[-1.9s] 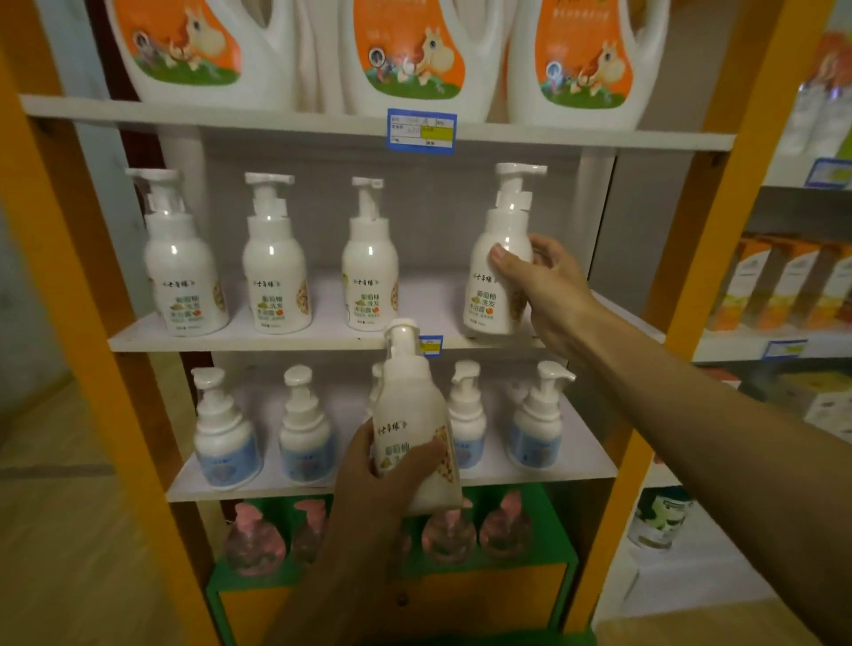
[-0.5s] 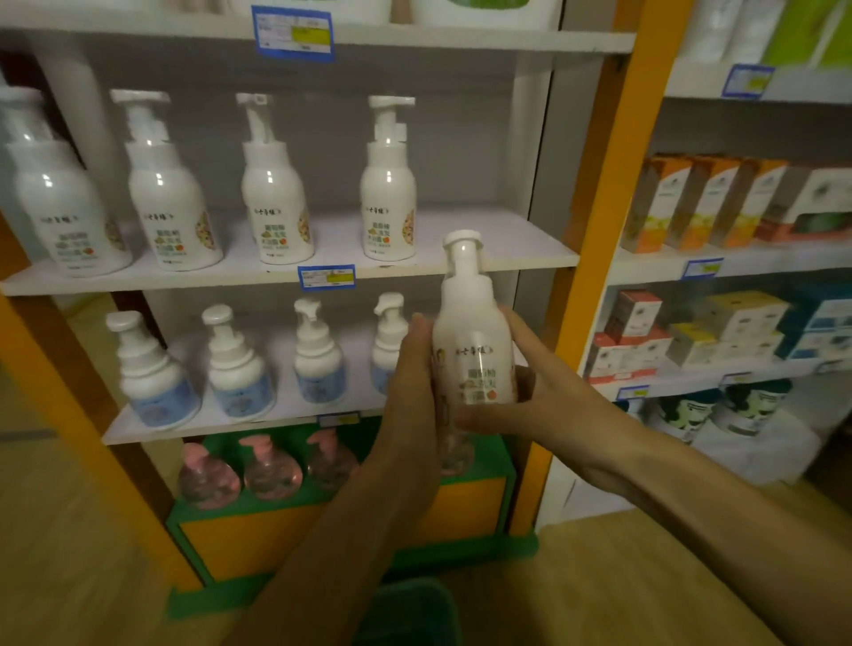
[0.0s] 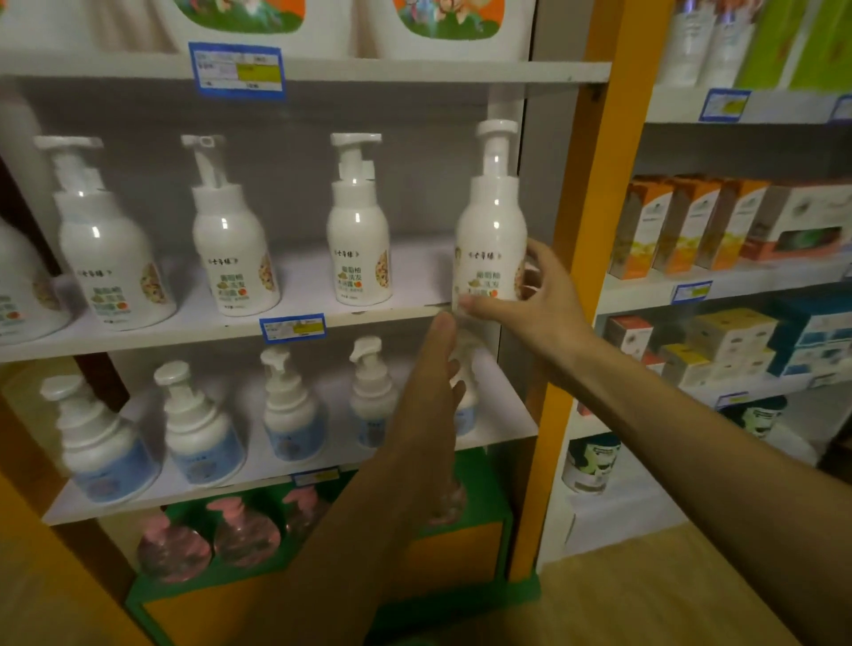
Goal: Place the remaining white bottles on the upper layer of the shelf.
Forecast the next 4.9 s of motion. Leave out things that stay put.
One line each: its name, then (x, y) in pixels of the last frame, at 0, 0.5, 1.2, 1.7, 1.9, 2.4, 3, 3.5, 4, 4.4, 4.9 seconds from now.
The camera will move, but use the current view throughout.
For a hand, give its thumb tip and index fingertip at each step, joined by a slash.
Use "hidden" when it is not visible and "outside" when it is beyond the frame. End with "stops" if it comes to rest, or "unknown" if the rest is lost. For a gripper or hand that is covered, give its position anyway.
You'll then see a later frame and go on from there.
tall white pump bottle: (490, 233) (473, 222) (477, 227) stops
left hand: (448, 310)/(455, 306) (441, 280)/(455, 281) (474, 312)/(463, 270) (473, 326)/(458, 259) (473, 327)/(462, 260) (393, 314)/(395, 281) (358, 319)/(348, 287) (351, 314)/(349, 295) (367, 307)/(353, 270) (362, 311)/(352, 268) (339, 322)/(345, 285)
right hand: (462, 297)/(505, 237) (455, 274)/(476, 232) (485, 301)/(497, 263) (476, 291)/(497, 264) (474, 291)/(497, 265) (489, 297)/(497, 259) (378, 318)/(383, 283) (375, 314)/(392, 276) (366, 314)/(399, 277) (363, 317)/(401, 278) (381, 328)/(415, 274)

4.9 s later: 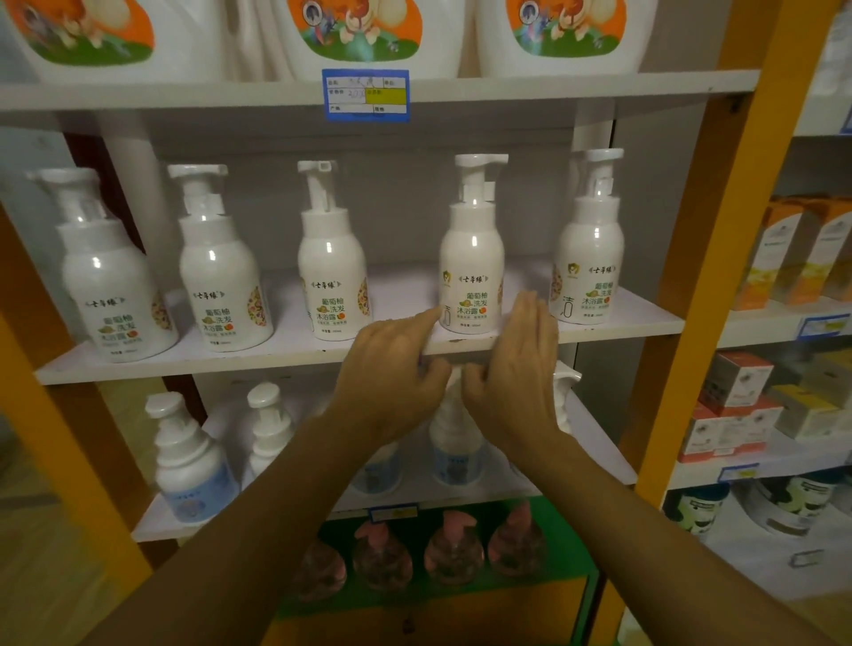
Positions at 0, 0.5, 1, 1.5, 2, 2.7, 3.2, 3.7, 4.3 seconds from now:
tall white pump bottle: (332, 262) (332, 262) (357, 262) (382, 262) stops
tall white pump bottle: (220, 272) (220, 272) (220, 272) (220, 272) (220, 272) (220, 272) (220, 272) (225, 270) (284, 266)
left hand: (444, 351)/(446, 311) (310, 345)/(310, 331) (330, 340)/(346, 307) (351, 341)/(366, 301) (352, 343)/(361, 294) (351, 342)/(354, 292) (301, 350)/(302, 304) (220, 337)/(216, 312) (271, 338)/(270, 302)
right hand: (478, 357)/(516, 301) (374, 330)/(392, 276) (371, 339)/(378, 309) (384, 340)/(396, 307) (385, 341)/(400, 302) (393, 333)/(410, 307) (401, 344)/(407, 294) (217, 344)/(249, 303) (268, 342)/(304, 305)

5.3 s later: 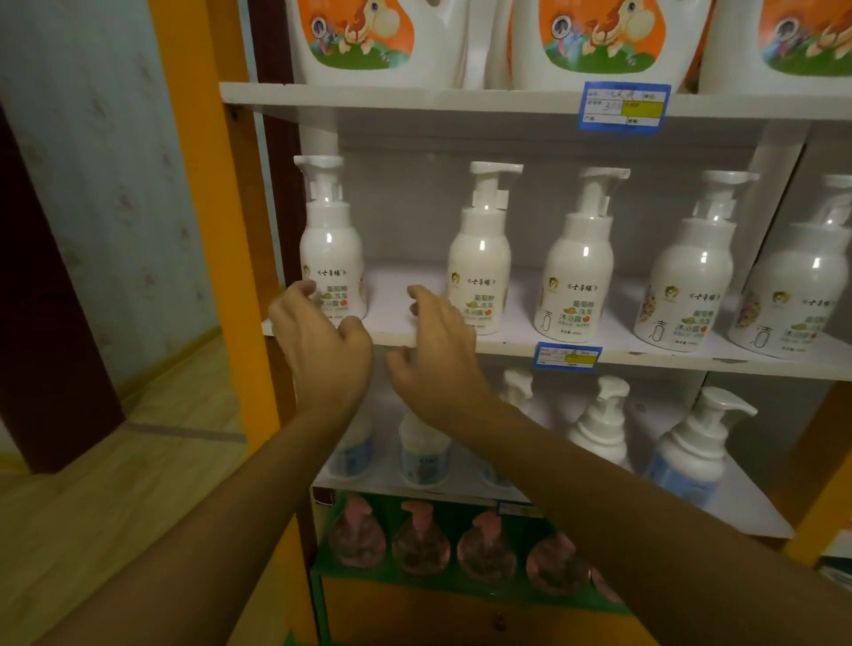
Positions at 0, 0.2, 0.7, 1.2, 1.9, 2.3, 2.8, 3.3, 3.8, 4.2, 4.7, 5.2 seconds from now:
tall white pump bottle: (332, 250) (332, 252) (371, 255) (389, 256) stops
white pump bottle with blue label: (350, 448) (350, 448) (350, 448) (350, 448) (343, 427) (349, 428) (384, 431) (388, 427) stops
white pump bottle with blue label: (425, 448) (425, 448) (425, 448) (425, 448) (425, 448) (425, 448) (425, 448) (425, 448) (425, 448) (425, 448) (453, 430) (459, 434)
left hand: (347, 321)/(311, 284) (339, 318)/(309, 284) (376, 323)/(361, 291) (383, 336)/(370, 293) (330, 464)/(328, 438) (335, 477)/(342, 437) (380, 474)/(378, 441) (388, 463)/(381, 438) (388, 465)/(379, 442) (433, 489)/(433, 450) (452, 478)/(426, 434) (446, 492)/(445, 445)
right hand: (394, 346)/(406, 287) (345, 334)/(360, 296) (356, 338)/(378, 300) (373, 356)/(405, 292) (355, 484)/(367, 437) (350, 489)/(367, 432) (389, 494)/(402, 438) (384, 487)/(404, 438) (382, 489)/(409, 436) (466, 481)/(476, 441) (450, 473)/(480, 420) (468, 469)/(469, 437)

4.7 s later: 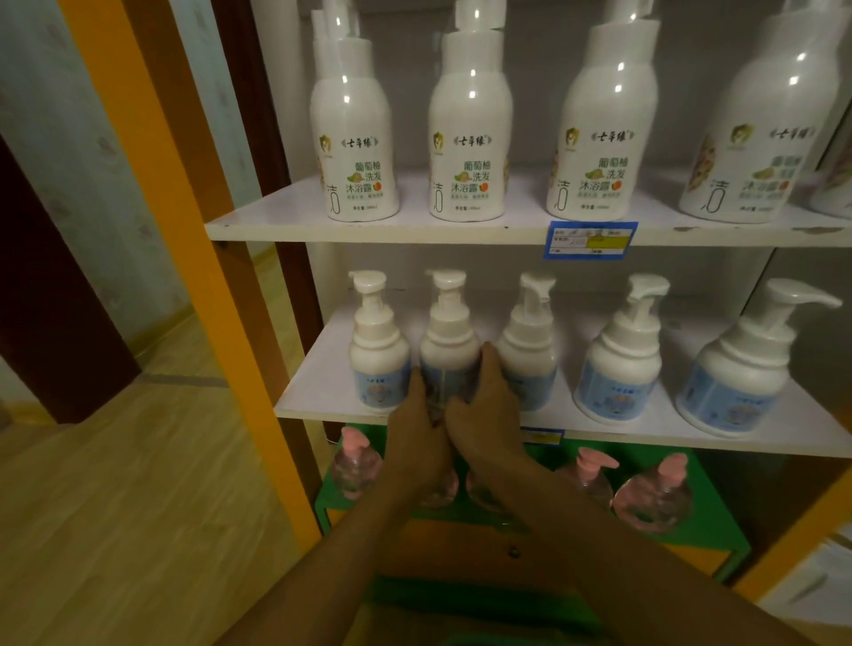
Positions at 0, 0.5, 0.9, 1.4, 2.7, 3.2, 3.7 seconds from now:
white pump bottle with blue label: (450, 346) (458, 352) stops
left hand: (452, 402)/(421, 356) (446, 419)/(445, 368) (455, 416)/(458, 365) (457, 419)/(458, 382) (548, 401)/(539, 372) (551, 409)/(548, 372) (552, 419)/(552, 372)
right hand: (450, 397)/(484, 338) (470, 391)/(471, 356) (494, 428)/(498, 360) (472, 415)/(480, 370) (561, 406)/(572, 365) (566, 415)/(585, 356) (572, 426)/(588, 360)

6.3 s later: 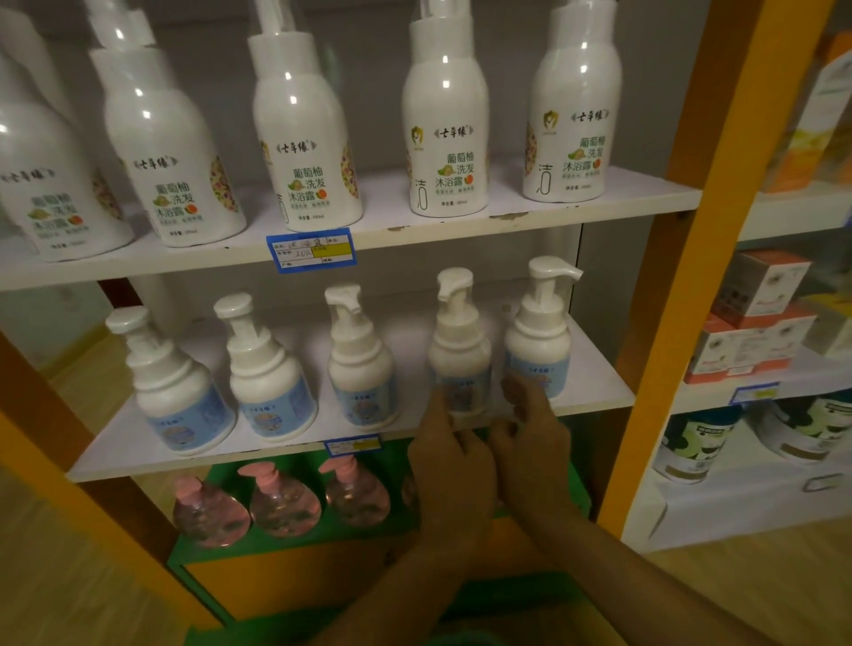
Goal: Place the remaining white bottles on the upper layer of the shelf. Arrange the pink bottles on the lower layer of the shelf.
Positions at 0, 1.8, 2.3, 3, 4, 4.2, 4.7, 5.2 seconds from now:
pink clear pump bottle: (502, 466) (502, 466) (502, 466) (523, 470) (545, 464) stops
pink clear pump bottle: (411, 490) (411, 490) (411, 490) (411, 490) (411, 490) (411, 490) (434, 482) (470, 477)

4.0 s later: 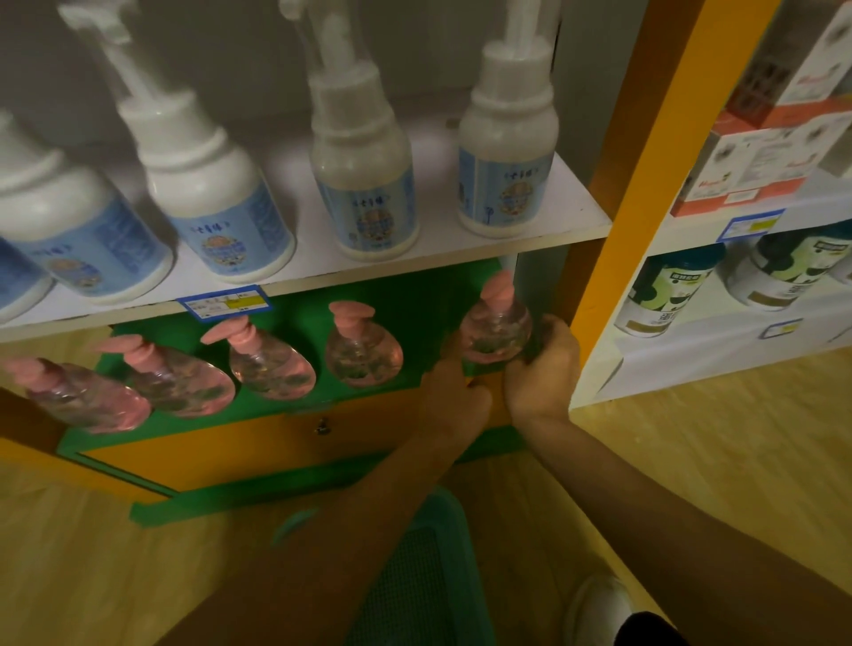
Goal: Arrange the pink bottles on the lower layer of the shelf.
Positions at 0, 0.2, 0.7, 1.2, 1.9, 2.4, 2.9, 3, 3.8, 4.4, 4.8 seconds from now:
pink clear pump bottle: (362, 346) (362, 346) (367, 348) (407, 340) stops
pink clear pump bottle: (268, 361) (268, 361) (268, 361) (268, 361) (268, 361) (267, 361) (311, 357) (311, 356) (300, 355) stops
pink clear pump bottle: (180, 378) (180, 378) (180, 378) (180, 378) (180, 378) (180, 378) (180, 378) (180, 378) (180, 378) (188, 378) (216, 371)
left hand: (479, 374)/(467, 321) (399, 409)/(387, 365) (355, 377)/(344, 355) (403, 380)/(380, 343) (333, 418)/(330, 384) (254, 391)/(254, 354) (289, 412)/(287, 355) (288, 412)/(287, 359) (191, 429)/(188, 401) (163, 427)/(151, 372) (180, 429)/(173, 372)
right hand: (514, 347)/(535, 315) (454, 360)/(448, 337) (378, 377)/(381, 350) (422, 371)/(423, 344) (393, 382)/(396, 347) (271, 400)/(275, 355) (335, 380)/(335, 348) (334, 382)/(332, 352) (248, 438)/(251, 389) (187, 408)/(193, 369) (219, 396)/(230, 360)

